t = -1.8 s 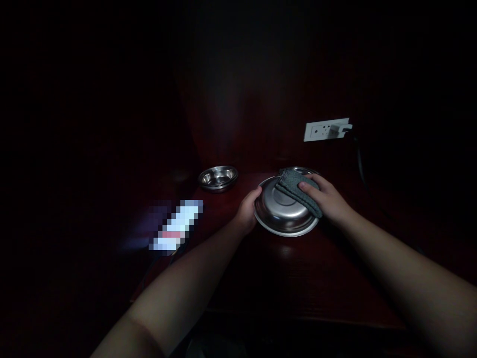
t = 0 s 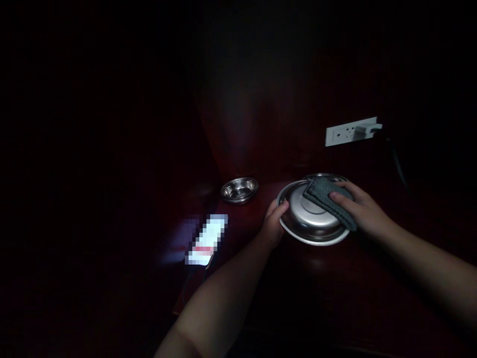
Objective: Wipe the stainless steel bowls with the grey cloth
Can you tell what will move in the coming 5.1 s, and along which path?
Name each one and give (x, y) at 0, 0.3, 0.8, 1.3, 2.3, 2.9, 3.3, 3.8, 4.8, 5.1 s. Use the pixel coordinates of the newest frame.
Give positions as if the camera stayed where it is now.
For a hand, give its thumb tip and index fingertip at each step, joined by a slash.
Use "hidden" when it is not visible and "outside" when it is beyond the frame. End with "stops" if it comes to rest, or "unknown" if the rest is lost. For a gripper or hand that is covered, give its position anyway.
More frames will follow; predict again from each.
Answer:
left hand: (288, 202)/(290, 197) (286, 202)/(291, 198) (279, 199)/(295, 197) (285, 200)/(292, 197) (287, 201)/(298, 195) (285, 199)/(299, 196) (278, 197)/(296, 194) (288, 205)/(291, 198) stops

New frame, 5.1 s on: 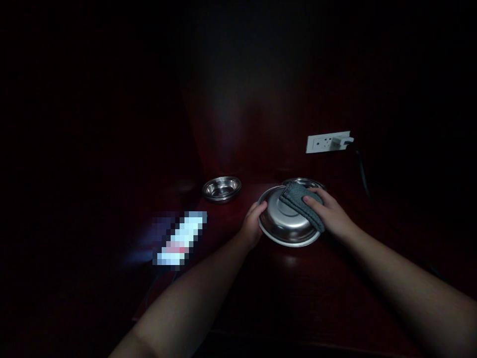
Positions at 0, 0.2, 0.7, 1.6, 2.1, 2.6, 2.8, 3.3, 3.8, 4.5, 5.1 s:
grey cloth: (303, 203) (303, 203) (303, 204) (305, 202) (305, 200) (305, 200) (304, 200) (304, 203) (309, 196) (306, 203) (307, 200)
left hand: (266, 203)/(270, 199) (267, 203)/(270, 200) (267, 203)/(272, 201) (268, 203)/(272, 201) (259, 198)/(273, 197) (268, 203)/(273, 197) (267, 200)/(276, 196) (266, 199)/(278, 197) (253, 197)/(273, 200) (260, 198)/(279, 196) (257, 198)/(278, 198)
right hand: (302, 196)/(302, 195) (302, 197)/(303, 195) (303, 196)/(302, 196) (304, 196)/(303, 196) (306, 194)/(307, 194) (306, 194)/(306, 194) (305, 195)/(305, 195) (304, 197)/(303, 197) (312, 190)/(312, 192) (305, 195)/(305, 197) (310, 192)/(306, 194)

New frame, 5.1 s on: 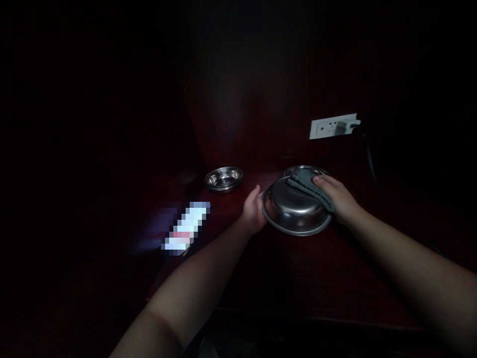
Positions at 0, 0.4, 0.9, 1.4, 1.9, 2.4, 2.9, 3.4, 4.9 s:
grey cloth: (310, 186) (313, 183) (307, 186) (305, 185) (300, 185) (297, 187) (294, 186) (293, 185) (297, 187)
right hand: (313, 177)/(309, 180) (316, 175)/(312, 178) (321, 173)/(307, 180) (314, 186)/(310, 181) (312, 179)/(303, 183) (313, 180)/(307, 176) (312, 181)/(299, 175) (309, 193)/(297, 174) (301, 189)/(295, 180)

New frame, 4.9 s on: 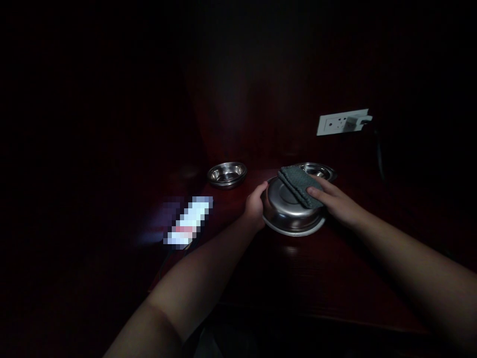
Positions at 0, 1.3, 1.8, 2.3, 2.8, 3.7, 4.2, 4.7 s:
stainless steel bowl: (293, 206) (296, 198) (294, 200) (296, 194) (296, 196) (297, 202) stops
grey cloth: (301, 185) (307, 182) (305, 182) (311, 175) (309, 178) (308, 180) (303, 186) (303, 186)
left hand: (268, 182)/(276, 183) (284, 193)/(283, 183) (279, 187)/(280, 181) (280, 191)/(281, 185) (281, 190)/(280, 183) (277, 188)/(280, 186) (275, 188)/(278, 184) (273, 186)/(278, 184)
right hand: (306, 187)/(300, 177) (305, 188)/(305, 173) (304, 187)/(305, 175) (309, 183)/(313, 170) (308, 185)/(309, 172) (307, 186)/(305, 178) (301, 197)/(301, 177) (313, 178)/(303, 175)

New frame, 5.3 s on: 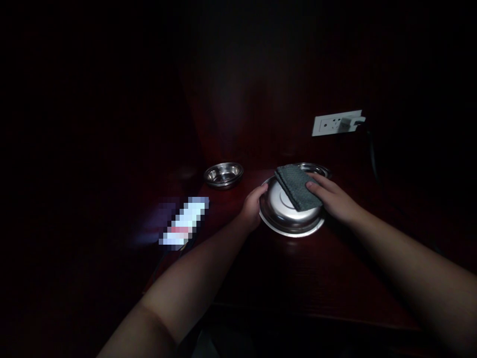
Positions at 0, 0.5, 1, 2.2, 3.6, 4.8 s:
left hand: (267, 185)/(277, 183) (264, 181)/(278, 183) (262, 182)/(280, 183) (272, 187)/(279, 185) (278, 192)/(281, 186) (276, 192)/(281, 187)
right hand: (304, 183)/(298, 177) (312, 182)/(300, 178) (314, 183)/(305, 180) (310, 178)/(303, 178) (315, 175)/(310, 178) (312, 176)/(308, 180)

